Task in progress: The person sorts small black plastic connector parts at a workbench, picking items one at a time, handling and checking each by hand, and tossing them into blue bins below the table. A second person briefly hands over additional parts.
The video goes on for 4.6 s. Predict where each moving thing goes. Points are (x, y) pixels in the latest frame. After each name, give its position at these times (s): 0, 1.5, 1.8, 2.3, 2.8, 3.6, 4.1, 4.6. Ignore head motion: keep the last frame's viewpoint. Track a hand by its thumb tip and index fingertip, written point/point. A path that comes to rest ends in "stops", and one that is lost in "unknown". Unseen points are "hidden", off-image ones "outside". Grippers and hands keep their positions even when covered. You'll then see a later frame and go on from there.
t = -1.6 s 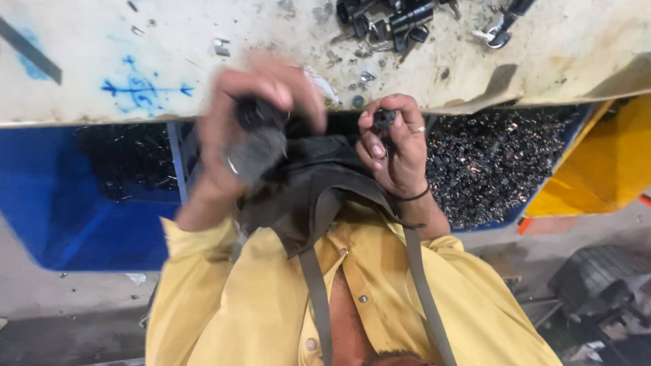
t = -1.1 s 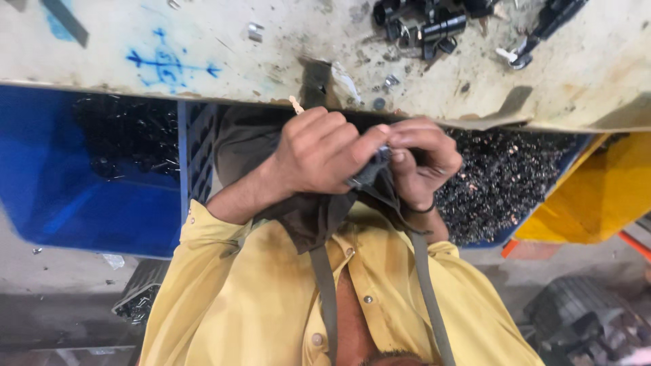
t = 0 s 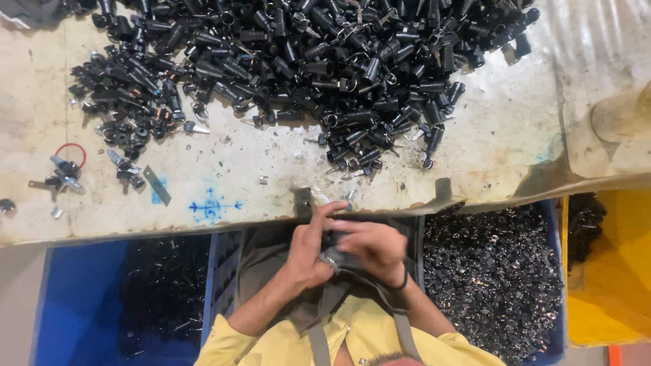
black lock barrel with key: hidden hidden (321, 124) (270, 144) (170, 273) hidden hidden hidden
handful of small black connector caps: hidden hidden (463, 235) (491, 257) (486, 248) (483, 251) (448, 207) (438, 227)
left hand: (334, 248)/(339, 204) (320, 132)/(333, 102) (323, 132)/(330, 108) (258, 141)/(275, 146) (162, 258)/(159, 258) unknown
right hand: (344, 241)/(352, 233) (438, 226)/(483, 219) (449, 228)/(477, 227) (521, 238)/(505, 236) (509, 223)/(498, 223) (502, 235)/(500, 223) (464, 190)/(456, 187) (455, 217)/(447, 211)

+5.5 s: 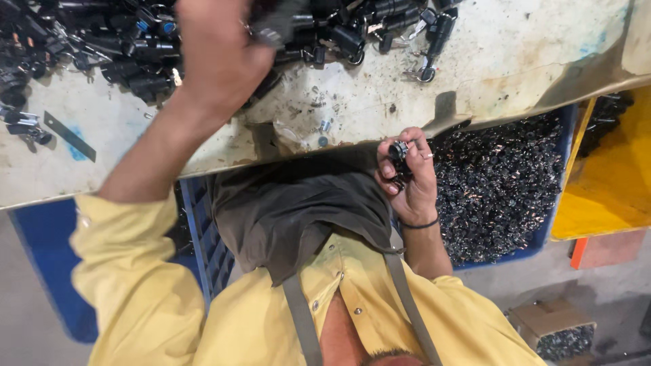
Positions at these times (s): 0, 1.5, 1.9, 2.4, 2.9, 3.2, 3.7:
handful of small black connector caps: (400, 165) (362, 154) (339, 174) (344, 159) (350, 145) stops
black lock barrel with key: hidden hidden (256, 167) (313, 202) (302, 204) (108, 246) hidden
right hand: (415, 147)/(407, 141) (374, 130)/(351, 127) (350, 162)/(342, 149) (320, 201)/(314, 187) (312, 199)/(307, 192) (362, 124)/(349, 110) (367, 127)/(342, 118)

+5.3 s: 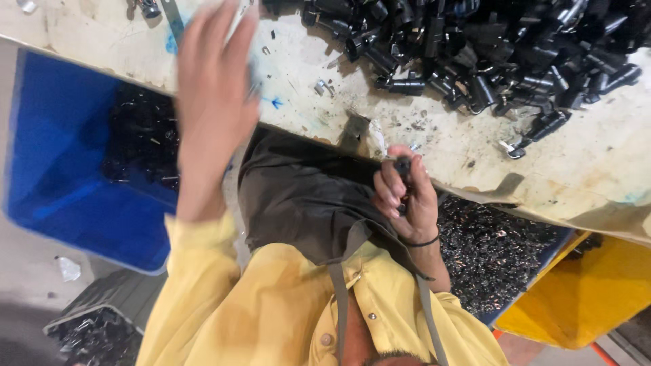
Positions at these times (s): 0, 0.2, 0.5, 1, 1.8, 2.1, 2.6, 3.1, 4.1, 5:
handful of small black connector caps: (404, 181) (421, 183) (402, 195) (403, 186) (404, 173) (410, 168) (436, 174) hidden hidden (430, 180)
black lock barrel with key: hidden hidden (283, 113) (367, 205) hidden hidden hidden hidden hidden hidden
black lock barrel with key: hidden hidden hidden hidden hidden outside (359, 158) (386, 187) hidden hidden
left hand: (242, 90)/(250, 30) (274, 32)/outside (324, 124)/(314, 104) (368, 216)/(407, 162) unknown
right hand: (428, 158)/(404, 155) (441, 178)/(425, 148) (417, 190)/(407, 172) (371, 211)/(380, 198) (422, 157)/(405, 156) (438, 171)/(421, 153) (452, 172)/(445, 137) (403, 193)/(410, 192) (374, 192)/(374, 184) (454, 171)/(444, 156)

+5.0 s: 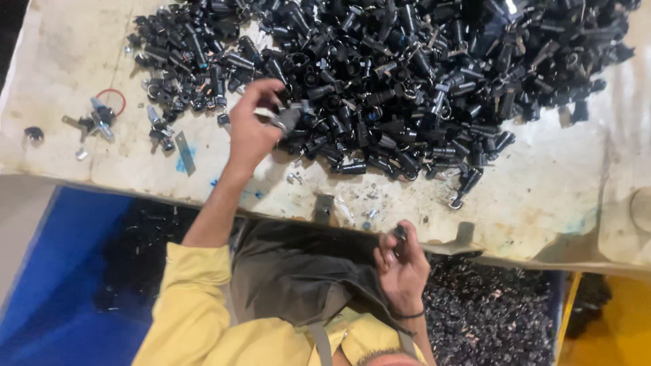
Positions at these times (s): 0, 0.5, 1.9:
black lock barrel with key: (277, 104) (370, 242) (361, 242)
left hand: (290, 114)/(282, 89) (369, 255)/(377, 226) (353, 258)/(360, 237)
right hand: (414, 233)/(402, 222) (386, 237)/(392, 228) (380, 243)/(378, 237)

